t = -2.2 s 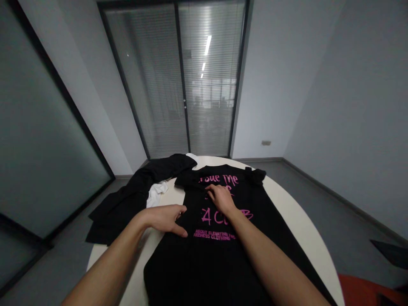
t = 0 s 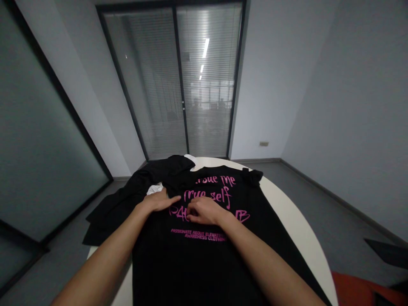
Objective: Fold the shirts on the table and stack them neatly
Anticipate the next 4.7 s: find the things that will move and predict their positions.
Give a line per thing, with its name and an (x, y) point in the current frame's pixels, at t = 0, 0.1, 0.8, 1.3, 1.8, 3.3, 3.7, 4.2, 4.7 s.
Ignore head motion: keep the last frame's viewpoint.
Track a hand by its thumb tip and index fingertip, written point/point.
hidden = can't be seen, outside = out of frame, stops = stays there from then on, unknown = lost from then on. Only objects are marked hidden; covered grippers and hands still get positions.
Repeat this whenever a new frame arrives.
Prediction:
black T-shirt with pink lettering: (207, 223) (207, 224) (207, 224) (206, 223) (206, 239) (209, 244) stops
left hand: (179, 198)/(168, 190) (178, 191)/(167, 188) (159, 185)/(159, 181) (168, 186)/(162, 169) (174, 190)/(171, 181) outside (204, 193)/(206, 190) (188, 184)/(191, 179) (188, 186)/(193, 182)
right hand: (188, 219)/(189, 216) (180, 232)/(184, 224) outside/(128, 301) outside outside/(168, 304) (246, 185)/(247, 177) (247, 185)/(251, 184) (229, 174)/(227, 171) (201, 175)/(206, 175)

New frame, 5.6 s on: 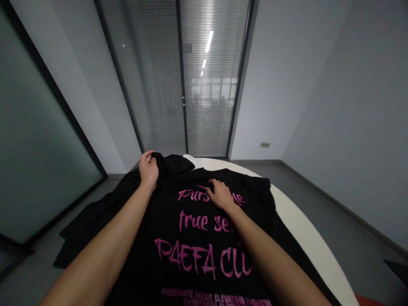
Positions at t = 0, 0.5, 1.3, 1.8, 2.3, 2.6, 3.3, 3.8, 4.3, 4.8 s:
left hand: (153, 159)/(152, 152) (128, 162)/(126, 154) (165, 167)/(163, 156) (195, 178)/(191, 174) (200, 189)/(198, 186) (206, 200)/(204, 193) (220, 221)/(219, 206) stops
right hand: (207, 187)/(209, 182) (204, 191)/(206, 183) (203, 193)/(206, 186) (221, 183)/(225, 178) (227, 182)/(227, 181) (239, 185)/(240, 182) (269, 186)/(272, 185) (289, 184)/(296, 188) (264, 182)/(266, 177) (233, 176)/(235, 174)

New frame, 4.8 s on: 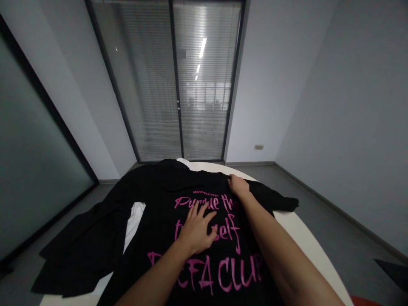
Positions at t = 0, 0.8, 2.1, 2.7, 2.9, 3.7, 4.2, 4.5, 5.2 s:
left hand: (216, 228)/(217, 213) (217, 228)/(216, 209) (197, 213)/(191, 199) stops
right hand: (229, 180)/(231, 178) (218, 179)/(223, 174) (191, 179)/(191, 170) (200, 183)/(203, 178) (218, 184)/(225, 179) (266, 195)/(276, 193) (271, 199)/(274, 199) (271, 200)/(282, 202) unknown

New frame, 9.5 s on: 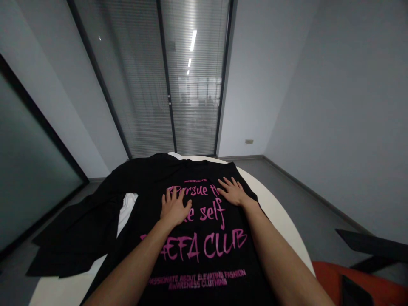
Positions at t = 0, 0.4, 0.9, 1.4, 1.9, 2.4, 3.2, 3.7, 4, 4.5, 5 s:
left hand: (190, 200)/(183, 189) (191, 200)/(183, 189) (190, 199)/(183, 188) (192, 200)/(191, 191) (199, 208)/(199, 196) (227, 226)/(225, 208) (213, 209)/(213, 198) (206, 211)/(209, 204) (207, 212)/(210, 202) (207, 213)/(216, 201) (227, 242)/(234, 238)
right hand: (218, 188)/(219, 180) (245, 181)/(248, 183) (244, 182)/(247, 182) (243, 182)/(246, 182) (242, 182)/(245, 181) (243, 185)/(244, 180) (241, 186)/(245, 181) (214, 200)/(211, 185) (220, 216)/(229, 211) (223, 207)/(216, 203) (219, 200)/(215, 196)

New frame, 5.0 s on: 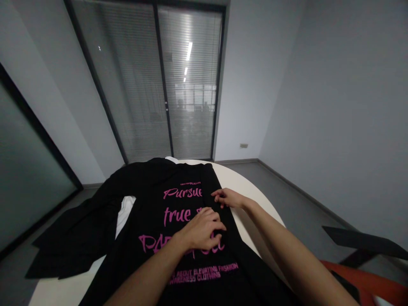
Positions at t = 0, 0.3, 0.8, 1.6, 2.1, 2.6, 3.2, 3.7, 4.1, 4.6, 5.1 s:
black T-shirt with pink lettering: (189, 252) (189, 252) (190, 252) (188, 249) (188, 248) (188, 248) (189, 247) (188, 246) (189, 248) (190, 245) (192, 240)
left hand: (221, 238)/(227, 234) (220, 261)/(226, 254) (224, 287)/(229, 280) (221, 281)/(224, 278) (226, 287)/(228, 278) (220, 251)/(219, 251) (214, 235)/(214, 217) (213, 234)/(212, 215) (213, 231)/(208, 212) (212, 228)/(209, 209) (213, 221)/(212, 205)
right hand: (214, 201)/(210, 197) (214, 201)/(210, 197) (213, 198)/(210, 195) (202, 181)/(204, 182) (201, 183)/(203, 182) (207, 179)/(208, 177) (198, 173)/(199, 170) (195, 174)/(198, 166) (212, 174)/(216, 174) stops

